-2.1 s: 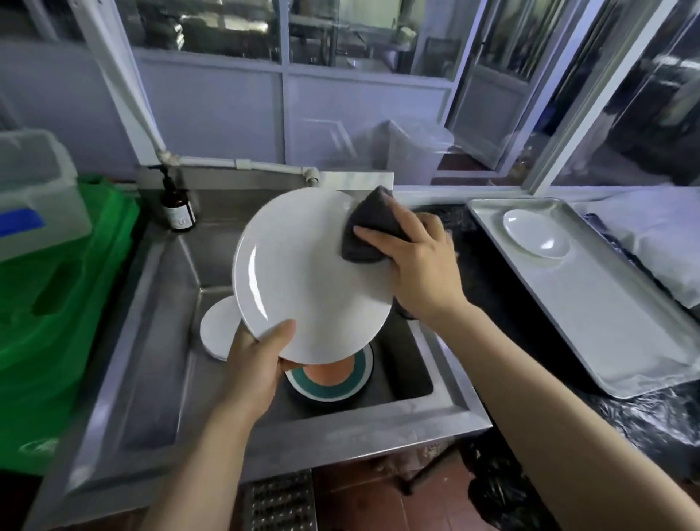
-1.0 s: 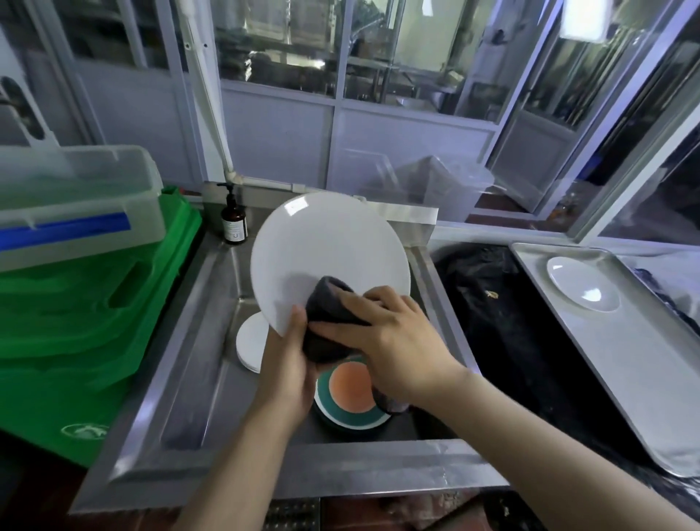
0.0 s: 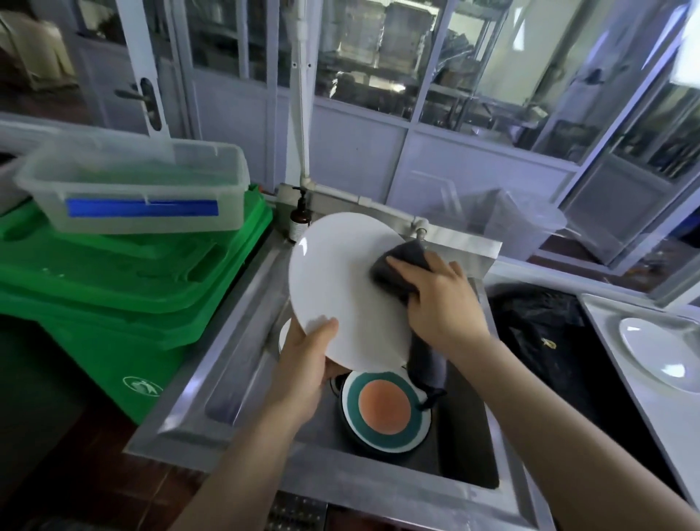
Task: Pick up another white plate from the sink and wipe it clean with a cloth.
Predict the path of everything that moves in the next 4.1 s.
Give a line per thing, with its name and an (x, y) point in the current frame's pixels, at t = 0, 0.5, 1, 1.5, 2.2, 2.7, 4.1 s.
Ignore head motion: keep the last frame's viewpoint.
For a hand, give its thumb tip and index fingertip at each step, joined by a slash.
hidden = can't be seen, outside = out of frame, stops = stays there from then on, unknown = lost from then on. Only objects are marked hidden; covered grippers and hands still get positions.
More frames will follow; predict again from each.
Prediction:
white plate: (355, 291) (381, 308) (345, 287) (309, 279) (351, 303) (413, 284) (405, 256)
dark gray cloth: (408, 285) (349, 278) (312, 320) (369, 317) (412, 285) (428, 323) (440, 273)
left hand: (339, 323)/(336, 298) (363, 353)/(370, 319) (340, 348)/(345, 324) (303, 324)/(311, 294) (330, 353)/(339, 330) (353, 307)/(380, 284) (396, 275)/(385, 285)
right hand: (416, 289)/(388, 251) (344, 288)/(328, 240) (319, 340)/(285, 307) (393, 330)/(344, 307) (411, 292)/(403, 253) (473, 249)/(427, 258) (431, 265)/(425, 222)

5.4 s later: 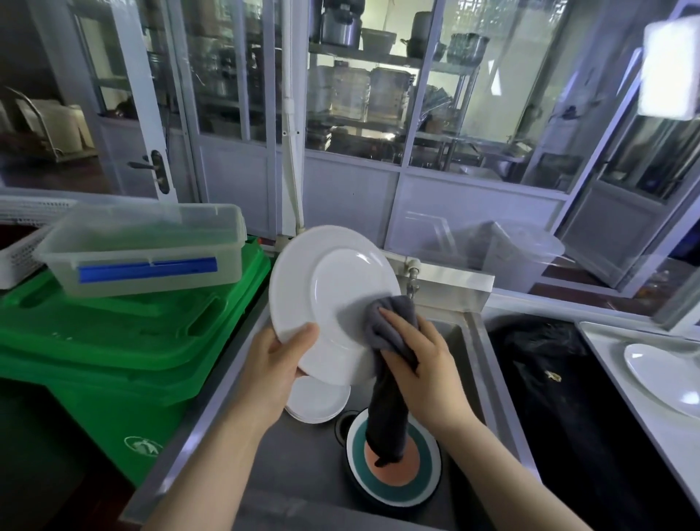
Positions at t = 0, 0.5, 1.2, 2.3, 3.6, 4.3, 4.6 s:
white plate: (336, 304) (360, 313) (352, 359) (319, 297) (356, 262) (364, 259) (362, 269)
dark gray cloth: (390, 356) (429, 337) (365, 309) (403, 362) (438, 303) (436, 332) (429, 340)
left hand: (315, 326)/(320, 312) (336, 351)/(348, 338) (360, 369)/(362, 368) (288, 320)/(290, 290) (328, 268)/(335, 251) (346, 280)/(341, 254) (341, 290)/(346, 265)
right hand: (382, 349)/(378, 308) (435, 293)/(430, 286) (373, 312)/(351, 267) (420, 309)/(404, 308) (419, 296)/(433, 270) (436, 309)/(447, 274) (420, 329)/(431, 289)

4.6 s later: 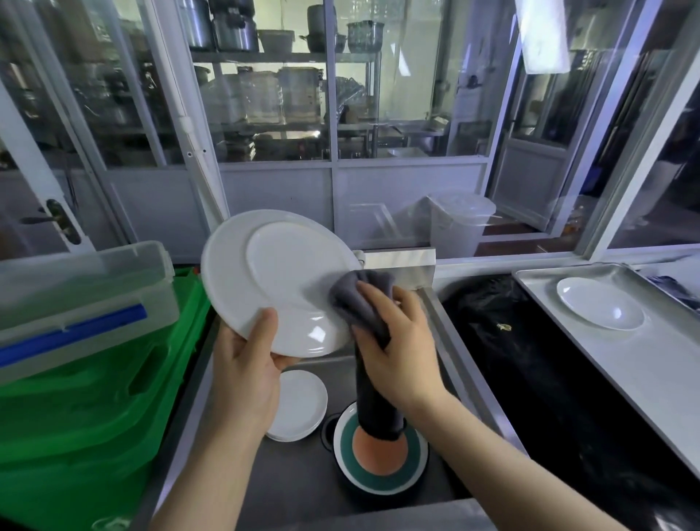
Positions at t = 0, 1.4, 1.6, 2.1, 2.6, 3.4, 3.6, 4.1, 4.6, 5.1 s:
white plate: (283, 282) (344, 309) (341, 313) (298, 299) (304, 299) (311, 337) (321, 343) (303, 340) (320, 358) (363, 359)
dark gray cloth: (367, 334) (371, 393) (372, 407) (408, 363) (331, 347) (352, 295) (305, 304) (299, 366) (381, 389) (495, 480)
left hand: (267, 309)/(266, 283) (305, 351)/(284, 282) (259, 308)/(298, 308) (282, 348)/(286, 310) (297, 329)/(301, 314) (300, 397)/(311, 363) (308, 397)/(320, 364) (276, 357)/(303, 346) (295, 376)/(300, 359) (336, 371)/(340, 359)
right hand: (356, 326)/(358, 284) (396, 323)/(374, 304) (404, 321)/(377, 309) (412, 324)/(413, 313) (324, 364)/(321, 312) (350, 306)/(342, 272) (313, 326)/(293, 287) (282, 393)/(273, 368) (405, 407)/(368, 383) (518, 483)/(484, 451)

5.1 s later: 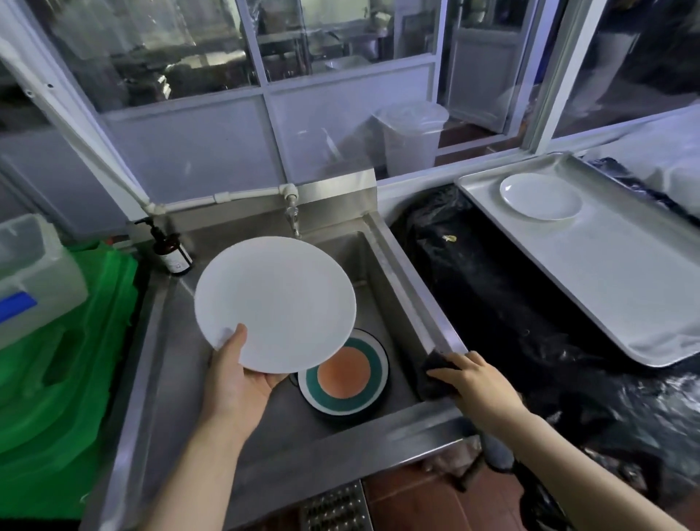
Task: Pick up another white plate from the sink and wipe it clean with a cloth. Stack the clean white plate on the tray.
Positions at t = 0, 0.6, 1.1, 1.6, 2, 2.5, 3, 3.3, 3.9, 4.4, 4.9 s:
white plate: (276, 303) (314, 314) (333, 319) (414, 294) (527, 252) (564, 209) (543, 194) stops
dark gray cloth: (444, 382) (452, 423) stops
left hand: (245, 322)/(249, 308) (295, 328)/(290, 315) (292, 321)/(300, 313) (329, 281)/(354, 285) (390, 236)/(408, 239) (441, 194)/(454, 195) (438, 192)/(448, 193) (434, 193)/(444, 193) (440, 201)/(449, 202) (440, 207)/(450, 208) (443, 212)/(454, 213)
right hand: (455, 385)/(424, 362) (433, 376)/(428, 359) (378, 331)/(370, 326) (452, 320)/(444, 315) (560, 273)/(553, 271) (585, 220)/(577, 224) (562, 200)/(558, 206) (559, 203)/(558, 210) (564, 201)/(564, 209) (574, 209)/(570, 214) (570, 220)/(562, 219)

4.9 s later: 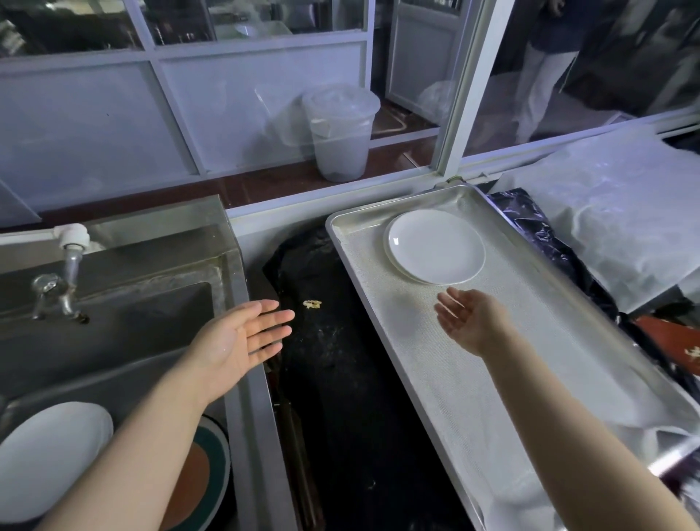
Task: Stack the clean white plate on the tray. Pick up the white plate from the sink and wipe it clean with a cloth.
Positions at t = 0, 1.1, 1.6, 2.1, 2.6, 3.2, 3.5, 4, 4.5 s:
white plate: (51, 460) (51, 460) (51, 460) (51, 460) (59, 451) (73, 448) (68, 449) outside outside
left hand: (257, 306)/(277, 304) outside outside outside outside outside outside outside outside
right hand: (452, 297)/(443, 294) outside (46, 530)/(53, 530) (53, 483)/(66, 489) (71, 479)/(92, 470) (81, 476)/(103, 459) (81, 469)/(94, 454) (5, 472)/(3, 468) outside

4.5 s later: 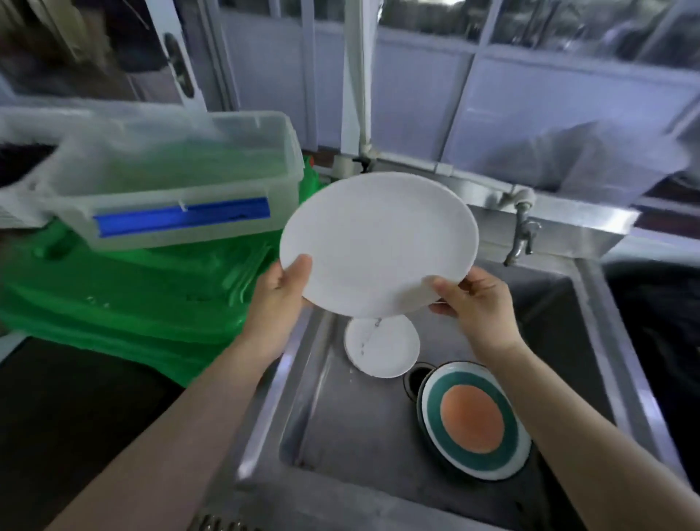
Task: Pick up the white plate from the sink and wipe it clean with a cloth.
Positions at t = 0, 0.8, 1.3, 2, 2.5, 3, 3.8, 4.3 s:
dark gray cloth: outside outside outside outside outside outside (602, 456) (673, 198)
white plate: (380, 243) outside hidden outside outside (685, 340) (616, 307) (680, 188)
left hand: (305, 255)/(317, 254) outside unknown

